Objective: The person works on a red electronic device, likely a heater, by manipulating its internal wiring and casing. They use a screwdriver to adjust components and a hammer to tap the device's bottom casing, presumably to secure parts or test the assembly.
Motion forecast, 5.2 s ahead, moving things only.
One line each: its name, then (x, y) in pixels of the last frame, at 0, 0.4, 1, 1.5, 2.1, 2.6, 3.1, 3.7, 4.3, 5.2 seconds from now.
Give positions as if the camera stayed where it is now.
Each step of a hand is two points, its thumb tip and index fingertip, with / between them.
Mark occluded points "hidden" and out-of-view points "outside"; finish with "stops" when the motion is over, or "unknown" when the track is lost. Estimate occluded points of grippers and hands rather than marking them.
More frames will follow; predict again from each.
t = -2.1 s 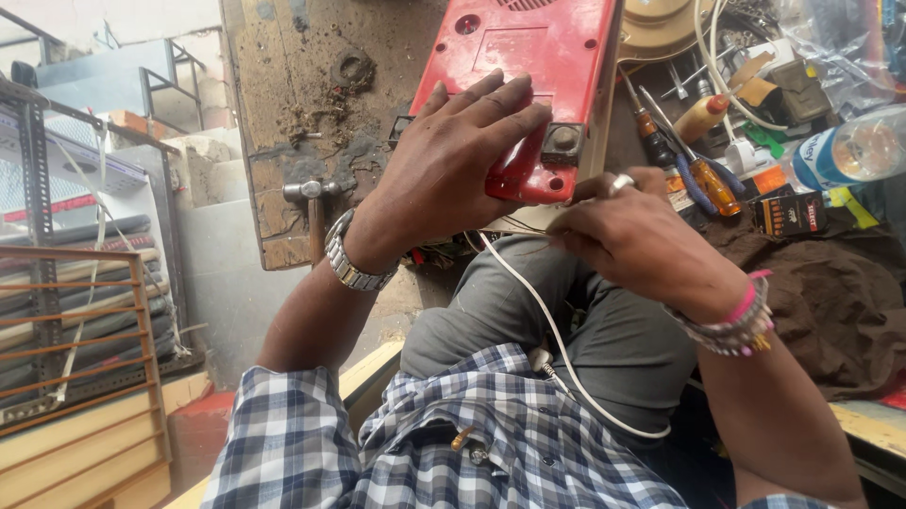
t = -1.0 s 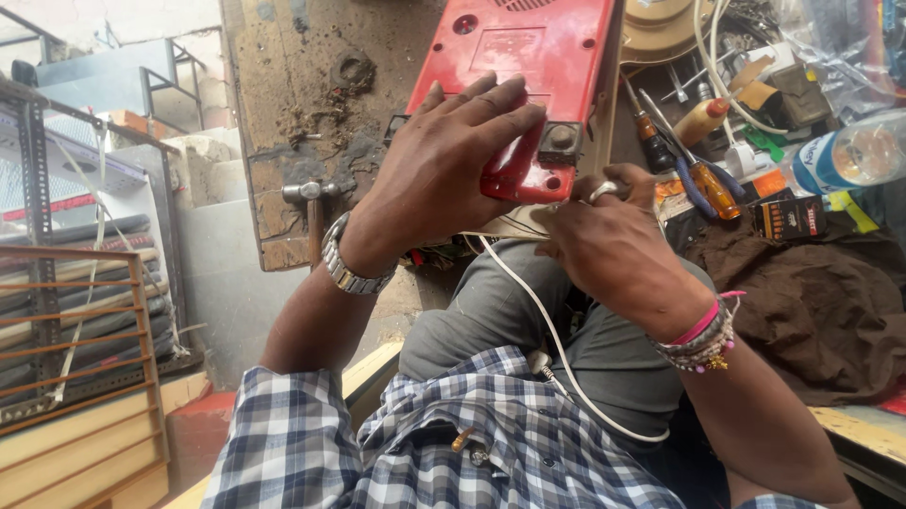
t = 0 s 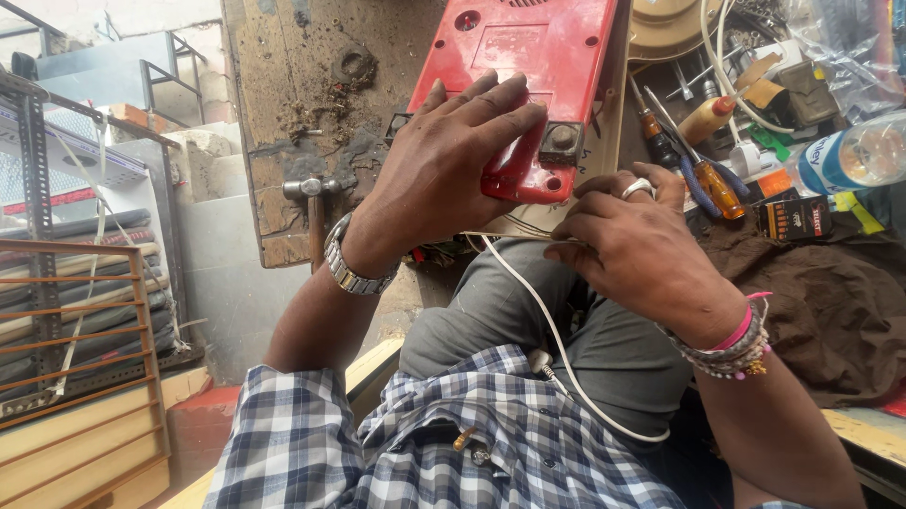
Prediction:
red plastic appliance: (521, 61) (523, 61) (535, 86) (541, 98) (501, 110) (449, 133) (533, 93) (532, 90) (536, 106) (536, 106)
left hand: (535, 205)/(536, 107) (534, 208)/(536, 112) (541, 231)/(578, 126) (407, 175)/(372, 140) (375, 129)/(373, 107) (333, 146)/(346, 118) (401, 100)/(396, 76) (379, 41)/(388, 33) (379, 71)/(390, 68) (378, 63)/(393, 76)
right hand: (555, 250)/(564, 237) (553, 247)/(568, 239) (686, 188)/(704, 152) (638, 157)/(609, 125) (653, 149)/(669, 130) (571, 212)/(585, 177) (710, 164)/(690, 118) (666, 148)/(705, 100) (678, 155)/(709, 106) (667, 148)/(701, 103)

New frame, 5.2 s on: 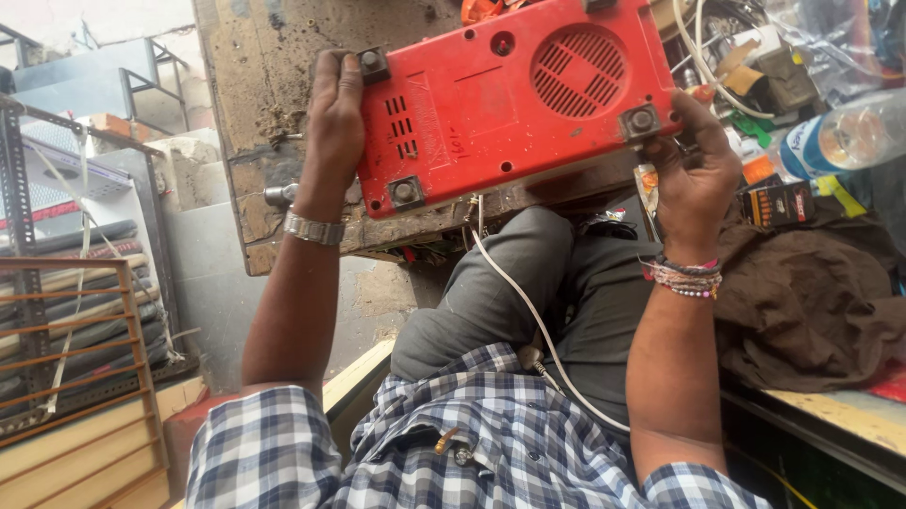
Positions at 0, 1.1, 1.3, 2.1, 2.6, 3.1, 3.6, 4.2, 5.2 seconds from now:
red plastic appliance: (510, 102) (508, 109) (509, 109) (517, 95) (517, 96) (518, 103) (526, 109) (548, 121) (544, 124)
left hand: (350, 65)/(366, 77) (354, 52)/(366, 70) (356, 52)/(366, 70) (358, 45)/(372, 50) (362, 42)/(370, 43) (387, 85)/(368, 55) (389, 110)/(380, 95) (365, 148)/(369, 143) (436, 177)/(437, 155)
right hand: (641, 139)/(673, 92) (662, 134)/(676, 93) (641, 147)/(680, 88) (634, 139)/(680, 97) (632, 139)/(681, 98) (611, 156)/(680, 92) (662, 108)/(717, 82) (610, 166)/(640, 128) (605, 166)/(636, 133)

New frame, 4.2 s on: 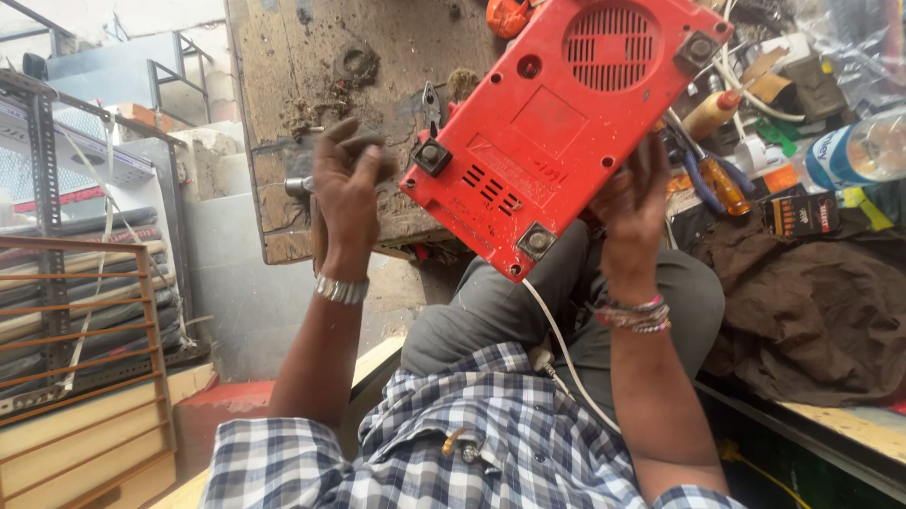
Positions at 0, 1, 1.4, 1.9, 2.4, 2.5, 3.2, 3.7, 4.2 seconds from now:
dark-handled worn brush: (459, 91) (459, 91) (378, 141) (296, 93) hidden hidden hidden (402, 63) (407, 127)
left hand: (379, 146)/(382, 141) (448, 177)/(450, 155) (374, 119)/(366, 120) (359, 61)/(362, 60) (567, 14)/(574, 3) (558, 11)/(564, 3) (528, 19)/(527, 23) (425, 58)/(435, 56) (414, 95)/(425, 106)
right hand: (623, 172)/(655, 134) (618, 172)/(651, 139) (626, 171)/(666, 135) (597, 183)/(685, 127) (570, 166)/(574, 119) stops

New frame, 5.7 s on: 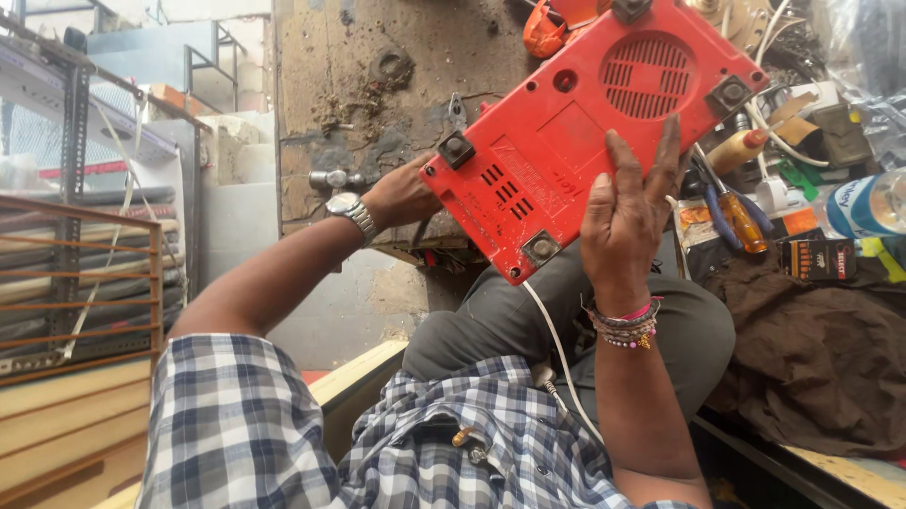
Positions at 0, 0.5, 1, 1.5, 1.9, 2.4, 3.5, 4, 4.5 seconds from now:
red plastic appliance: (587, 136) (584, 134) (589, 139) (601, 169) (589, 198) (590, 198) (597, 198) (593, 196) (585, 199)
left hand: (438, 201)/(444, 187) (405, 146)/(434, 129) (438, 172)/(451, 138) (498, 296)/(498, 208) (476, 199)/(478, 174) (544, 111)/(538, 104) (495, 228)/(502, 214) (493, 224)/(496, 208) (475, 201)/(474, 186)
right hand: (606, 180)/(608, 138) (599, 182)/(607, 137) (607, 182)/(609, 137) (647, 195)/(663, 148) (612, 230)/(640, 192) (609, 233)/(635, 198) (616, 229)/(637, 196) (622, 224)/(644, 189) (674, 159)/(685, 161)

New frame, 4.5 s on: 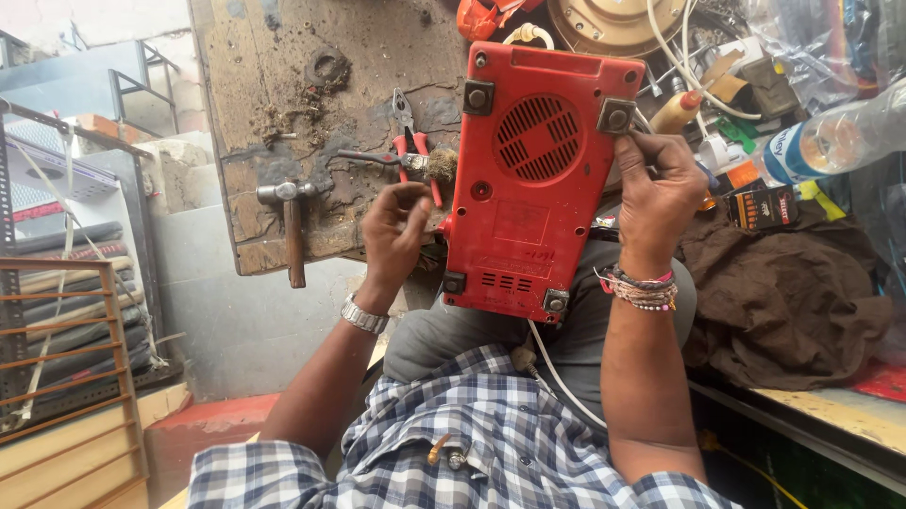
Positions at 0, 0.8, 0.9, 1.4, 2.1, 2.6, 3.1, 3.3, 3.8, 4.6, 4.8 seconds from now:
red plastic appliance: (535, 184) (536, 181) (536, 181) (536, 181) (536, 181) (529, 184) (527, 185) (528, 185) (533, 187) (534, 121) (541, 118)
screwdriver with black-taped handle: hidden (631, 144) (631, 144) (631, 144) (631, 144) (631, 144) (627, 149) (625, 150) (619, 156) (764, 129) (661, 130)
left hand: (429, 199)/(426, 185) (584, 147)/(584, 134) (540, 150)/(539, 147) (258, 176)/(221, 152) (426, 194)/(370, 110) (491, 181)/(451, 111) (483, 195)/(471, 152) (482, 194)/(468, 154) (485, 204)/(463, 146) (457, 128)/(442, 98) (457, 183)/(440, 138)
right hand: (614, 134)/(626, 133) (672, 163)/(662, 165) (664, 184)/(646, 188) (358, 237)/(356, 179) (682, 180)/(696, 161) (672, 188)/(698, 162) (627, 173)/(642, 153) (619, 155)/(623, 148) (607, 153)/(638, 138) (753, 137)/(831, 59) (688, 140)/(745, 57)

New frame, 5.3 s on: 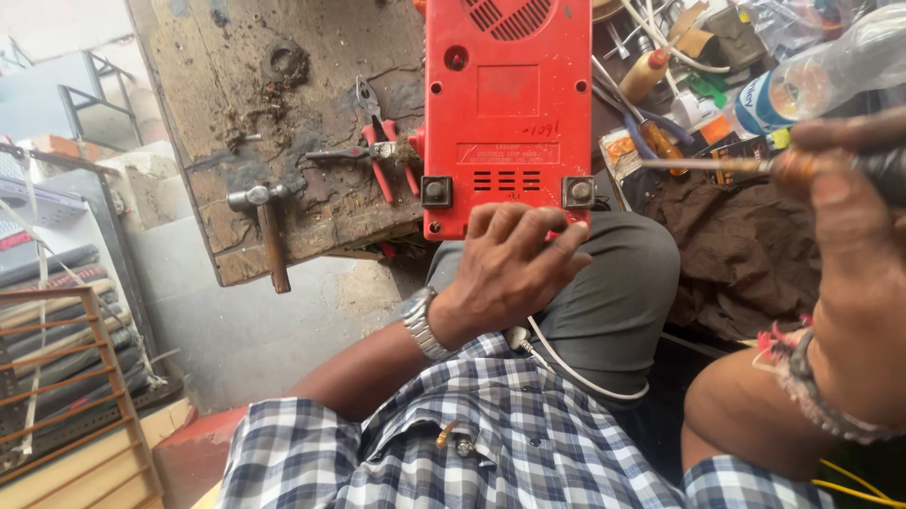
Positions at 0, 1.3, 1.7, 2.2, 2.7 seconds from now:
screwdriver with black-taped handle: (807, 168) (817, 226) (814, 227) (760, 208) (741, 192)
left hand: (575, 257)/(581, 227) (578, 233)/(579, 220) (572, 236)/(591, 206) (561, 244)/(595, 208) (563, 245)/(595, 210)
right hand: (824, 164)/(798, 170) (848, 252)/(833, 229) (851, 250)/(822, 235) (741, 205)/(734, 196) (700, 213)/(843, 130)

